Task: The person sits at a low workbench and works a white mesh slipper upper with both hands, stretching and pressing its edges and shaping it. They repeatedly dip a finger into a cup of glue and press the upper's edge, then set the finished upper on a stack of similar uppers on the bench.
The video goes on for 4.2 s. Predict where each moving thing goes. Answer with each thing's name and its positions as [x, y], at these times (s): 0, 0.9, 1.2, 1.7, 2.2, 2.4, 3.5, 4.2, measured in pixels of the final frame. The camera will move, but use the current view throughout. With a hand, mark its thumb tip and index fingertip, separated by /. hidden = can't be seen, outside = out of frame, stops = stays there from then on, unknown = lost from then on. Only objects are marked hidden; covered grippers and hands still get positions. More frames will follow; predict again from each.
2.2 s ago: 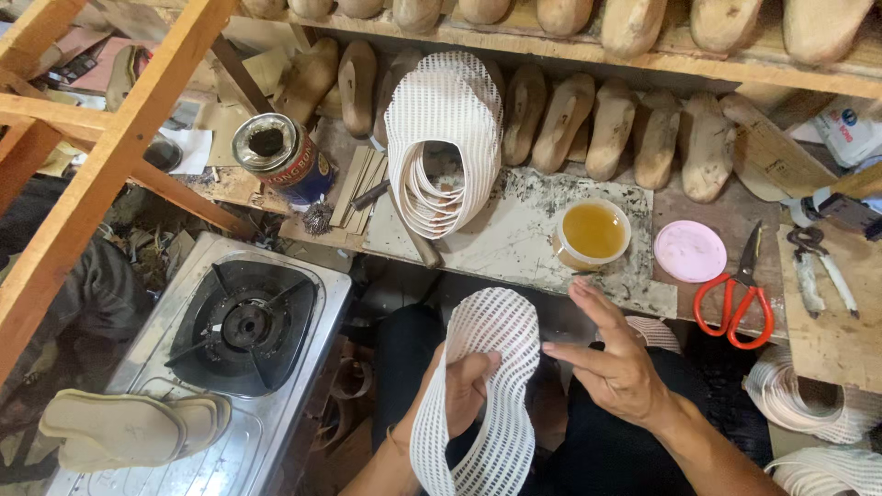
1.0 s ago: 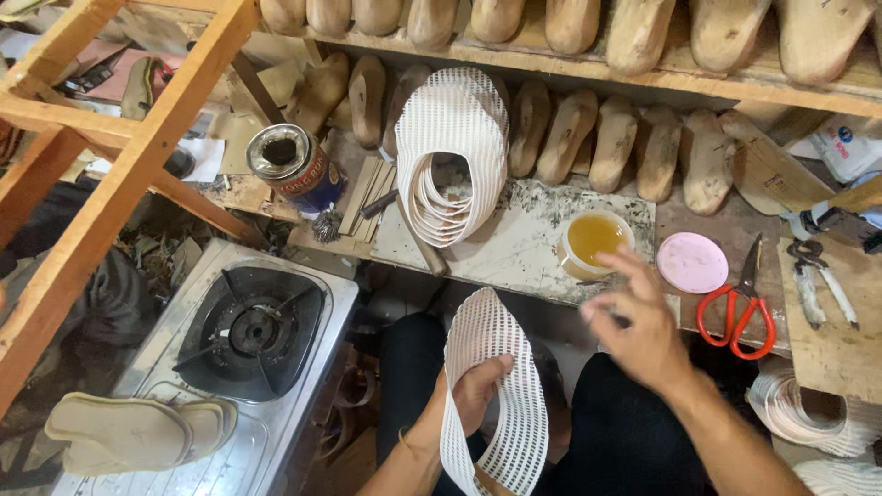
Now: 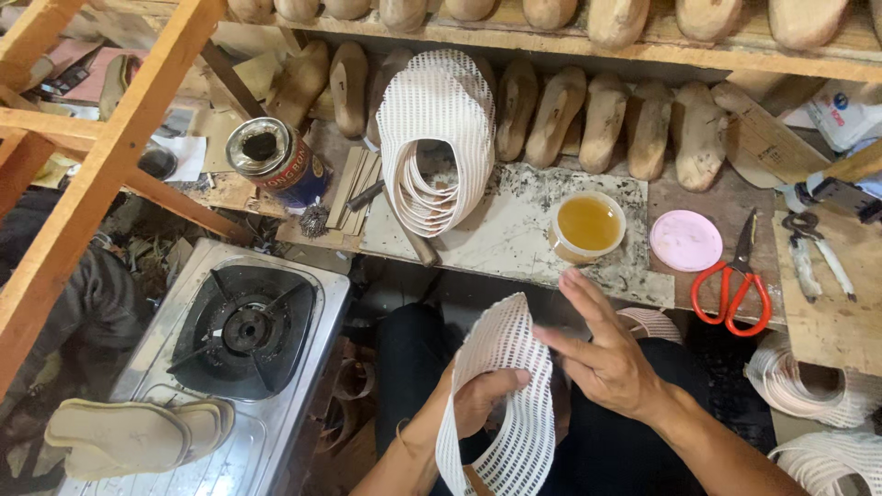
white mesh slipper upper with brown tab: [502, 391] [489, 374] [446, 356] [460, 346] [489, 325] [491, 326] [453, 349] [469, 330]
left hand: [524, 376]/[527, 340] [496, 336]/[505, 329] [492, 363]/[506, 361] [481, 332]/[496, 344] [513, 314]/[535, 322] [519, 322]/[540, 319] [494, 345]/[505, 349] [504, 318]/[519, 321]
right hand: [567, 349]/[537, 335] [534, 373]/[528, 325] [565, 291]/[571, 262] [568, 273]/[584, 233] [564, 354]/[555, 315] [563, 346]/[549, 313] [571, 261]/[585, 228] [542, 371]/[525, 338]

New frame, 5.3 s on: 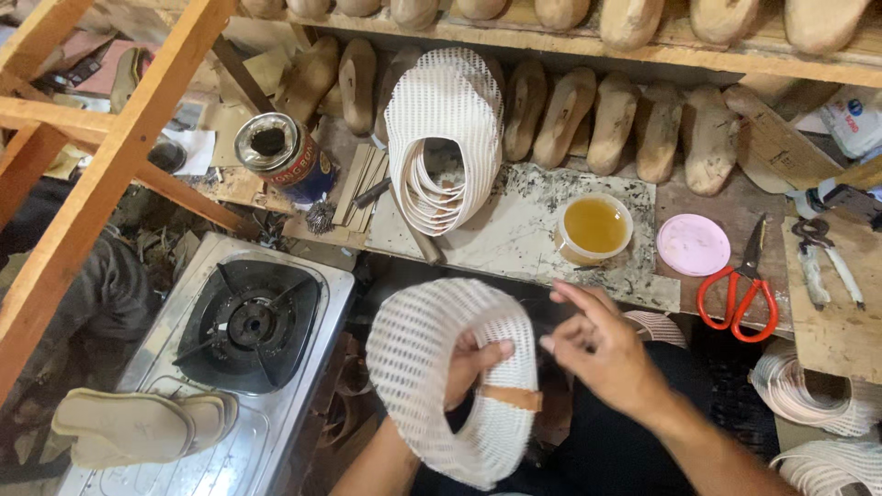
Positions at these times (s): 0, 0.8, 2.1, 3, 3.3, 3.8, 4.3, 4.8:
white mesh slipper upper with brown tab: [449, 375] [479, 349] [471, 359] [467, 356] [462, 347] [465, 353] [589, 392] outside
left hand: [510, 341]/[514, 333] [501, 332]/[511, 331] [508, 341]/[512, 329] [511, 326]/[516, 310] [512, 324]/[525, 321] [530, 335]/[548, 346] [530, 399]/[537, 384] [493, 366]/[481, 346]
right hand: [550, 345]/[559, 287] [547, 366]/[515, 337] [595, 280]/[594, 251] [561, 405]/[529, 386] [580, 405]/[554, 390] [546, 441]/[587, 363] [642, 489]/[690, 441] outside

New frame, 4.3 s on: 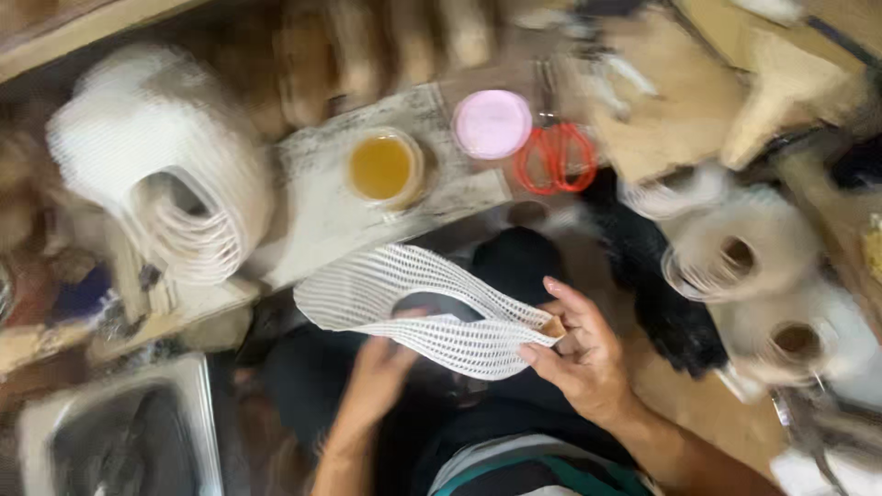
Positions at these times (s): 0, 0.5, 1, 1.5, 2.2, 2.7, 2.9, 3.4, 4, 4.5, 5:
white mesh slipper upper with brown tab: [427, 311] [635, 337] [631, 251] [596, 221] [562, 228] hidden hidden hidden hidden hidden hidden
white mesh slipper upper with brown tab: [158, 158] [158, 158] [158, 158] [158, 158] [158, 158] [158, 158] [158, 158] [195, 172] [298, 393] [383, 340] [393, 343]
left hand: [414, 337]/[419, 317] [366, 331]/[346, 320] unknown
right hand: [531, 353]/[551, 286] [624, 353]/[663, 323] [605, 252]/[647, 260] [553, 230]/[573, 243] [455, 367]/[445, 326] [467, 302]/[467, 255] [464, 309]/[460, 267] [467, 297]/[459, 264] [375, 176]/[369, 128] [407, 250]/[394, 238] [427, 285]/[393, 283]

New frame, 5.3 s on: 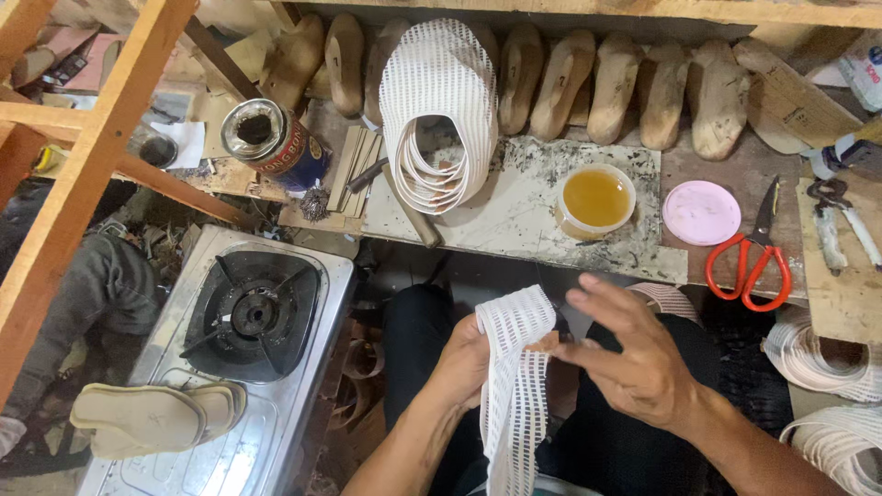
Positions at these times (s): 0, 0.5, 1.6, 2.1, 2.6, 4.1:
white mesh slipper upper with brown tab: [515, 379] [497, 384] [445, 382] [495, 368] [494, 373] [487, 371]
left hand: [519, 329]/[534, 320] [522, 333]/[535, 325] [490, 305]/[502, 287] [495, 307]/[515, 296] [496, 310]/[515, 297] [476, 292]/[499, 288]
right hand: [572, 353]/[549, 346] [586, 331]/[556, 324] [579, 284]/[579, 270] [549, 342]/[524, 321] [570, 343]/[538, 331] [545, 337]/[528, 302]

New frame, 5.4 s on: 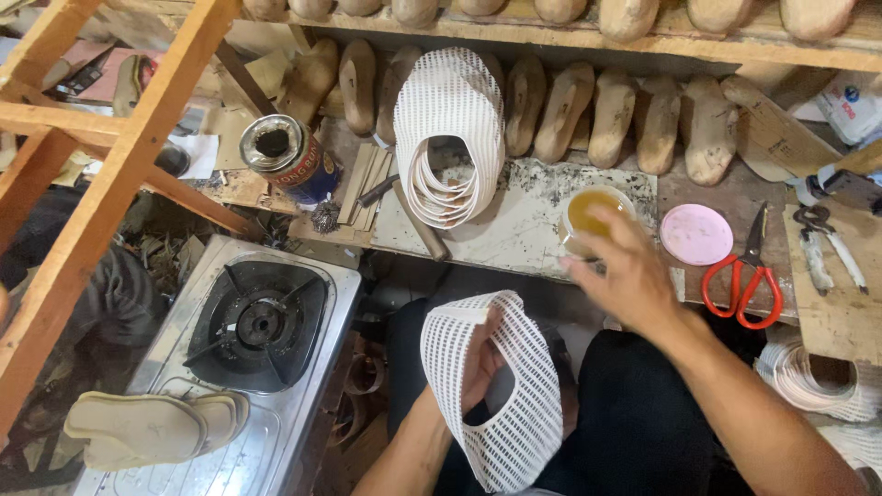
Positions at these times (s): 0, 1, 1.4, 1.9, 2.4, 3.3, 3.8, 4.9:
white mesh slipper upper with brown tab: [493, 389] [504, 389] [488, 390] [486, 385] [479, 381] [483, 338] [496, 338] [505, 364]
left hand: [498, 309]/[515, 311] [516, 319]/[531, 312] [499, 307]/[522, 308] [508, 337]/[525, 340] [500, 328]/[519, 328] [505, 283]/[525, 282] [527, 300]/[544, 317] [541, 333]/[561, 345]
right hand: [558, 263]/[569, 235] [572, 337]/[539, 315] [575, 351]/[549, 340] [571, 272]/[578, 235] [574, 328]/[570, 304] [577, 338]/[571, 306] [584, 261]/[595, 232] [591, 340]/[561, 320]

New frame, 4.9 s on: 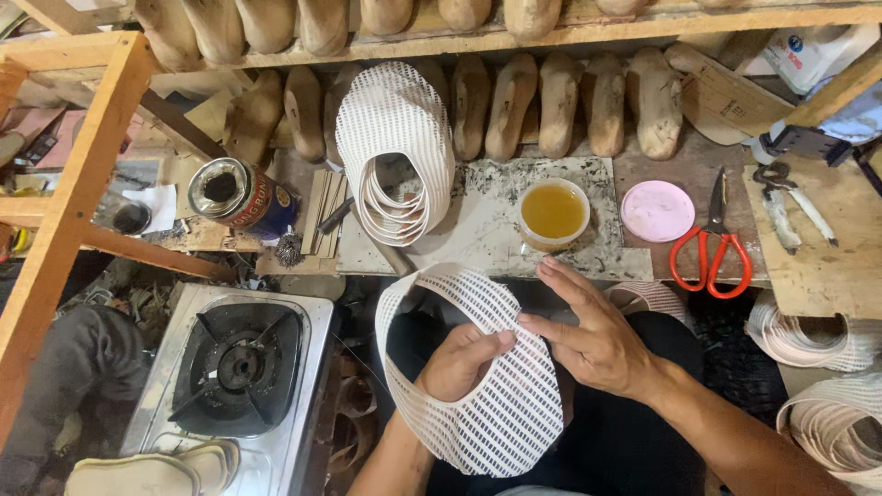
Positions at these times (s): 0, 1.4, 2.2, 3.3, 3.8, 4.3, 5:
white mesh slipper upper with brown tab: [474, 372] [445, 374] [458, 377] [436, 387] [446, 399] [439, 387] [452, 384]
left hand: [506, 335]/[528, 344] [473, 337]/[495, 351] [489, 341]/[512, 353] [480, 351]/[497, 333] [498, 374]/[516, 354] [485, 352]/[505, 335] [452, 327]/[476, 337]
right hand: [559, 333]/[523, 319] [544, 246]/[554, 215] [557, 325]/[520, 310] [559, 332]/[539, 312] [547, 337]/[511, 331] [548, 336]/[521, 329] [554, 256]/[553, 225]

